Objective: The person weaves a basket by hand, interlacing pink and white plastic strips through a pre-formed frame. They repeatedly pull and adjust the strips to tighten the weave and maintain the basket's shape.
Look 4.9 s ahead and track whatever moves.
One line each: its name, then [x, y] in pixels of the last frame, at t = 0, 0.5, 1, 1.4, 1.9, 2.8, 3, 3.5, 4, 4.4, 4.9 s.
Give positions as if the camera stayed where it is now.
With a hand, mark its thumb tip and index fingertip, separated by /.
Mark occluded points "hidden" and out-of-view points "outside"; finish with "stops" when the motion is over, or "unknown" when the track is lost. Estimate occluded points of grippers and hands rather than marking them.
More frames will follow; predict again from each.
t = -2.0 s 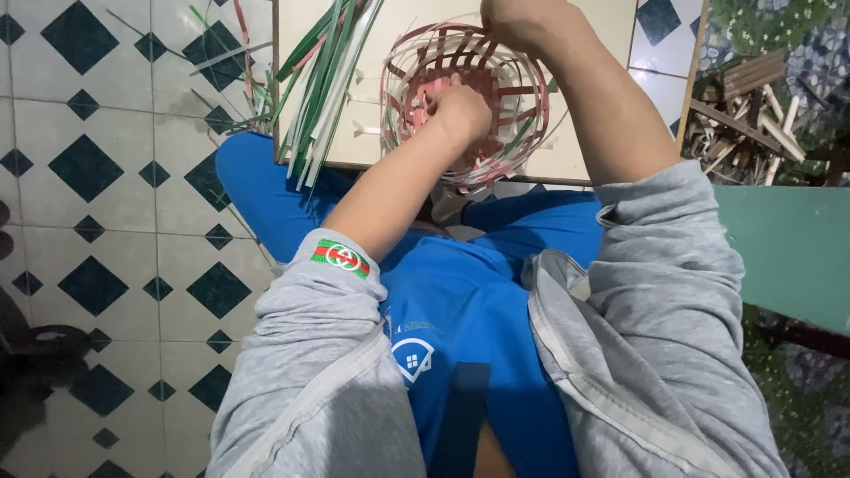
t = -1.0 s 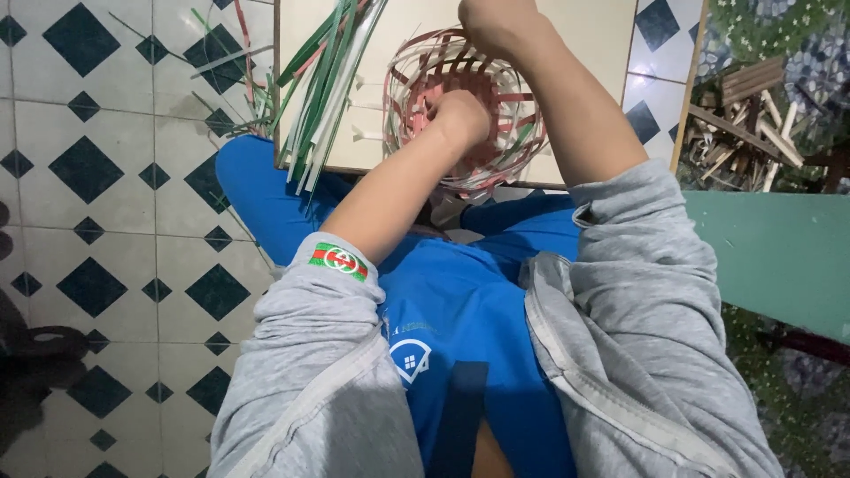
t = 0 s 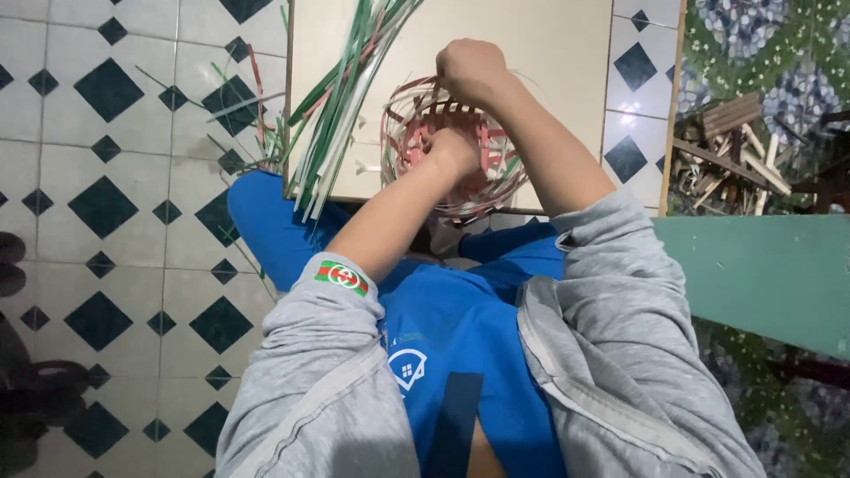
pink and white woven basket: [453, 149] [451, 146] [451, 148] [453, 145] [453, 145] [467, 153] [475, 152] [490, 153] [493, 150] [487, 151] [484, 149]
left hand: [470, 167]/[467, 136] [471, 165]/[467, 129] [456, 167]/[465, 140] [455, 160]/[464, 151] [468, 161]/[469, 142] [458, 145]/[468, 141] [465, 85]/[477, 86] [434, 92]/[435, 91] [453, 89]/[464, 74] [414, 99]/[422, 103] [411, 102]/[414, 106]
right hand: [456, 75]/[453, 87] [443, 69]/[440, 81] [432, 80]/[436, 83] [442, 77]/[441, 82] [448, 78]/[445, 85] [523, 92]/[517, 70] [604, 118]/[606, 116] [524, 163]/[525, 141] [467, 197]/[458, 147] [488, 195]/[453, 151] [494, 189]/[457, 155]

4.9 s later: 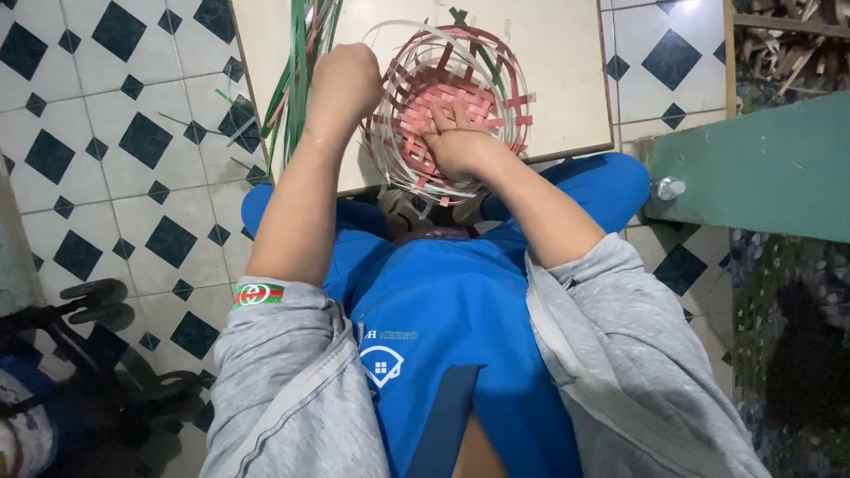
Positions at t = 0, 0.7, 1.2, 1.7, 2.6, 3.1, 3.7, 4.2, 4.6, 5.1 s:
left hand: [361, 83]/[366, 87] [376, 67]/[381, 70] [381, 93]/[389, 74] [386, 93]/[371, 81] [390, 93]/[386, 94] [392, 91]/[387, 90] [396, 82]/[393, 80] [394, 79]/[394, 79] [392, 77]/[394, 78] [396, 74]/[385, 60]
right hand: [461, 154]/[420, 127] [462, 152]/[421, 121] [462, 151]/[422, 122] [451, 166]/[425, 128] [448, 169]/[428, 127] [447, 166]/[428, 127] [434, 166]/[427, 128] [431, 173]/[423, 131] [431, 173]/[422, 130] [424, 179]/[415, 130]

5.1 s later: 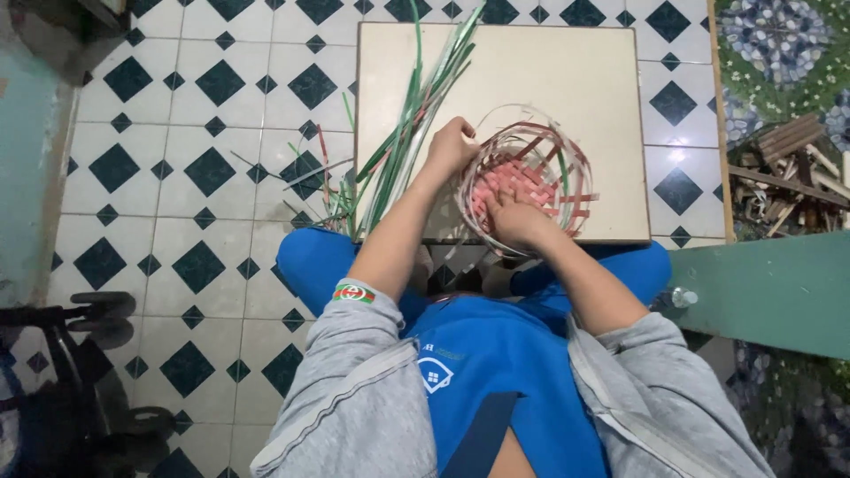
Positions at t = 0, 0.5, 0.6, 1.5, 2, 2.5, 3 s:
right hand: [492, 232]/[489, 192] [495, 217]/[492, 193] [497, 216]/[492, 193] [503, 219]/[492, 192] [500, 219]/[491, 192] [500, 222]/[491, 192] [500, 212]/[493, 188]

